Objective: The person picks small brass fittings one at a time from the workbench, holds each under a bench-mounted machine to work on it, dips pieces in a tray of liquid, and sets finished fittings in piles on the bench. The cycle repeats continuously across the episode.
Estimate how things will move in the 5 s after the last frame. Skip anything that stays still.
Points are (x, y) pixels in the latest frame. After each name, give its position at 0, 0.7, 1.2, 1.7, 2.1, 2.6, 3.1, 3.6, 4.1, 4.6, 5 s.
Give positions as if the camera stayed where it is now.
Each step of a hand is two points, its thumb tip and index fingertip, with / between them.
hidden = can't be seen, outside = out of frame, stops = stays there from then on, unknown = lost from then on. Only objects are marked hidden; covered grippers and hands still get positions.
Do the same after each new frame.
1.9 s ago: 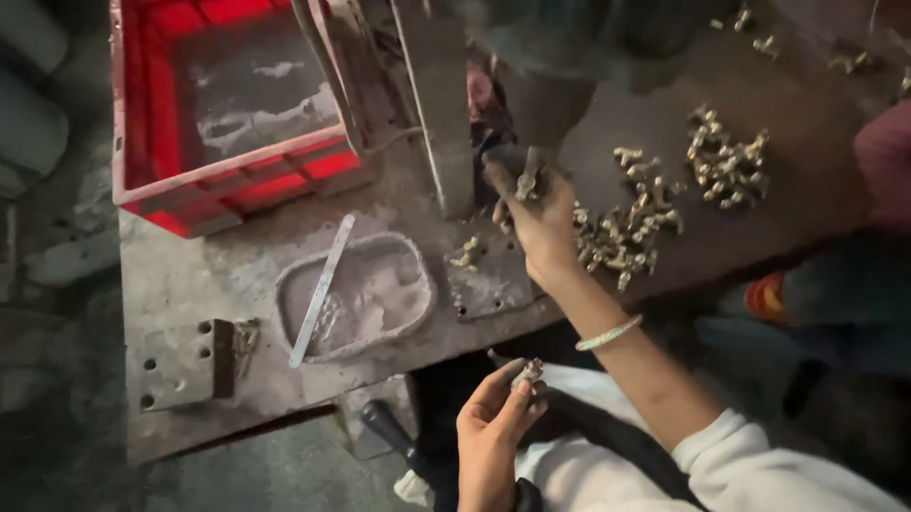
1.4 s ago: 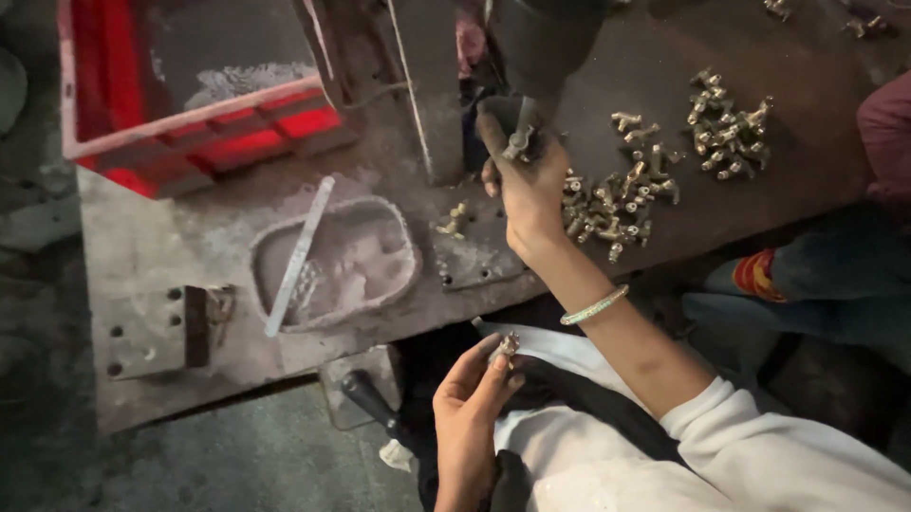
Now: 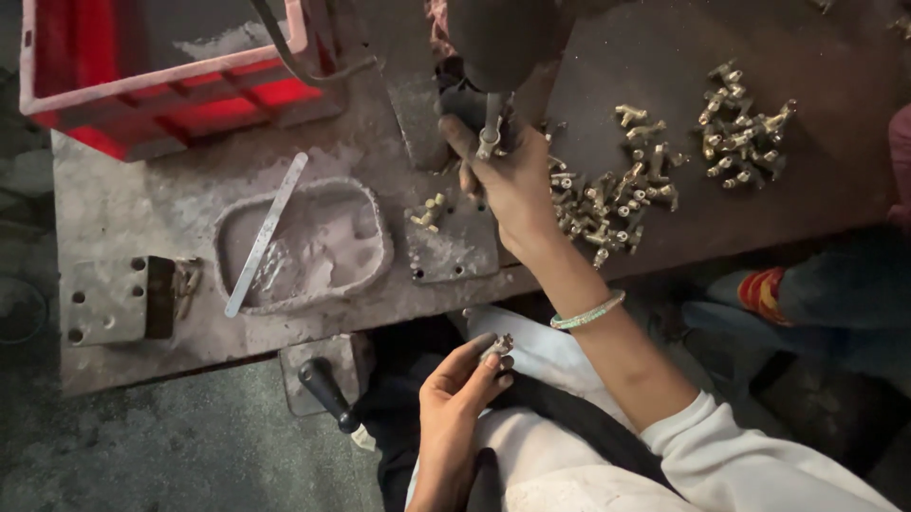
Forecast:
small brass fitting: (498, 350) (505, 295) (507, 288) (505, 293) (535, 269) (496, 251) (469, 238) (441, 252) stops
left hand: (491, 360)/(493, 338) (497, 308)/(502, 285) (495, 305)/(501, 281) (498, 303)/(499, 279) (510, 285)/(503, 251) (462, 279)/(460, 238) (520, 276)/(520, 253) (348, 246)/(346, 227) (352, 250)/(355, 241) (399, 278)/(393, 264) (456, 286)/(444, 268)
right hand: (444, 126)/(455, 125) (441, 141)/(444, 140) (445, 136)/(454, 139) (450, 132)/(456, 137) (450, 186)/(481, 183) (445, 178)/(462, 182) (451, 132)/(455, 134) (444, 133)/(453, 151) (443, 133)/(458, 157) (438, 135)/(452, 156) (447, 132)/(446, 144)

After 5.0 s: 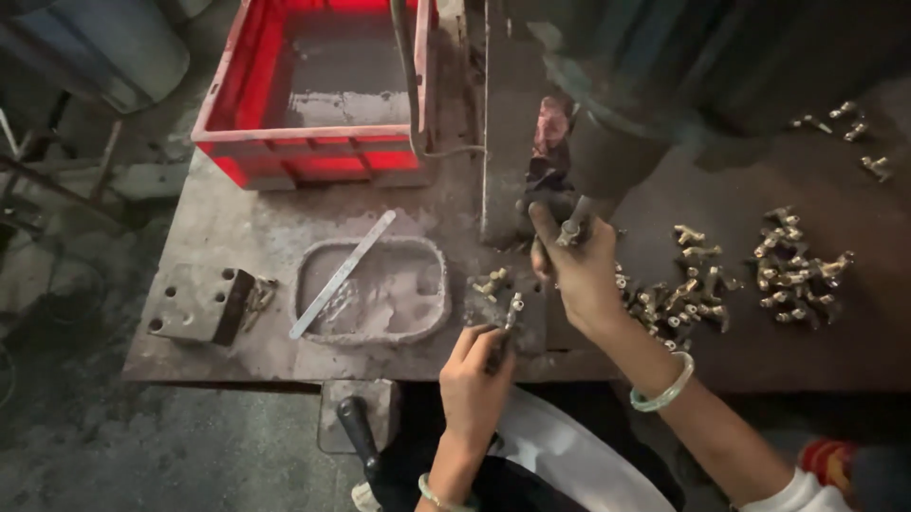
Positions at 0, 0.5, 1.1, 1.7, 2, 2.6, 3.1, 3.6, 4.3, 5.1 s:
small brass fitting: (569, 232) (563, 234) (558, 232) (541, 310) (389, 150) hidden hidden hidden hidden hidden
small brass fitting: (514, 310) (514, 310) (514, 310) (535, 272) (544, 255) (562, 224) (593, 230) (589, 224) (574, 231) (576, 242)
small brass fitting: (491, 284) (492, 280) (494, 264) (497, 283) stops
small brass fitting: hidden hidden hidden hidden hidden hidden hidden hidden (598, 359) (518, 298)
left hand: (510, 349)/(503, 330) (495, 294)/(485, 274) (503, 282)/(480, 240) (539, 335)/(533, 308) (419, 278)/(410, 250) (556, 241)/(528, 204) (679, 306)/(678, 278) (695, 292)/(685, 279) (609, 347)/(608, 341) (543, 319)/(548, 290)
right hand: (533, 214)/(530, 224) (531, 213)/(536, 231) (524, 230)/(522, 227) (566, 353)/(552, 315) (570, 358)/(554, 343) (570, 269)/(564, 245) (569, 253)/(556, 254) (582, 250)/(590, 241) (582, 260)/(585, 234) (586, 258)/(565, 243)

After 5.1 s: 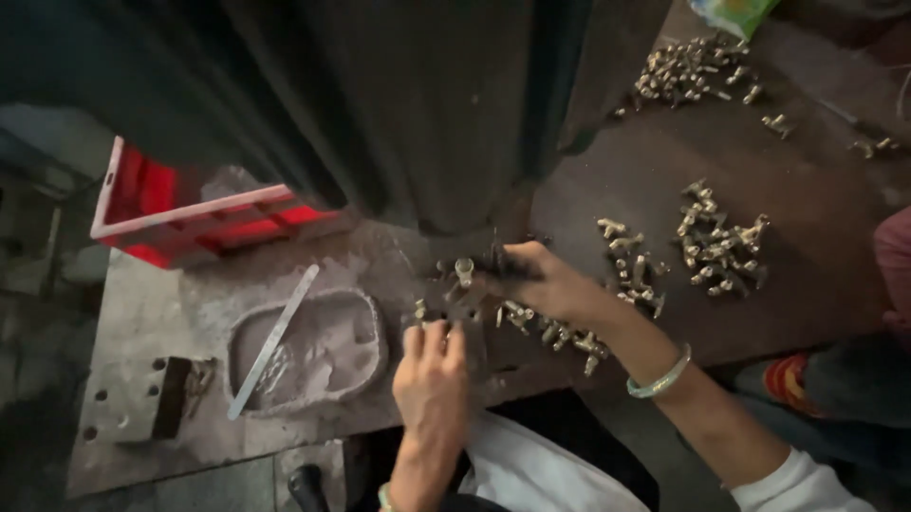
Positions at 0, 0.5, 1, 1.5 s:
small brass fitting: (444, 326) (438, 343) stops
left hand: (461, 348)/(461, 318) (419, 373)/(420, 353) (343, 353)/(345, 336) (334, 345)/(331, 328)
right hand: (481, 284)/(463, 272) (463, 288)/(455, 280) (452, 284)/(441, 271) (458, 284)/(448, 278)

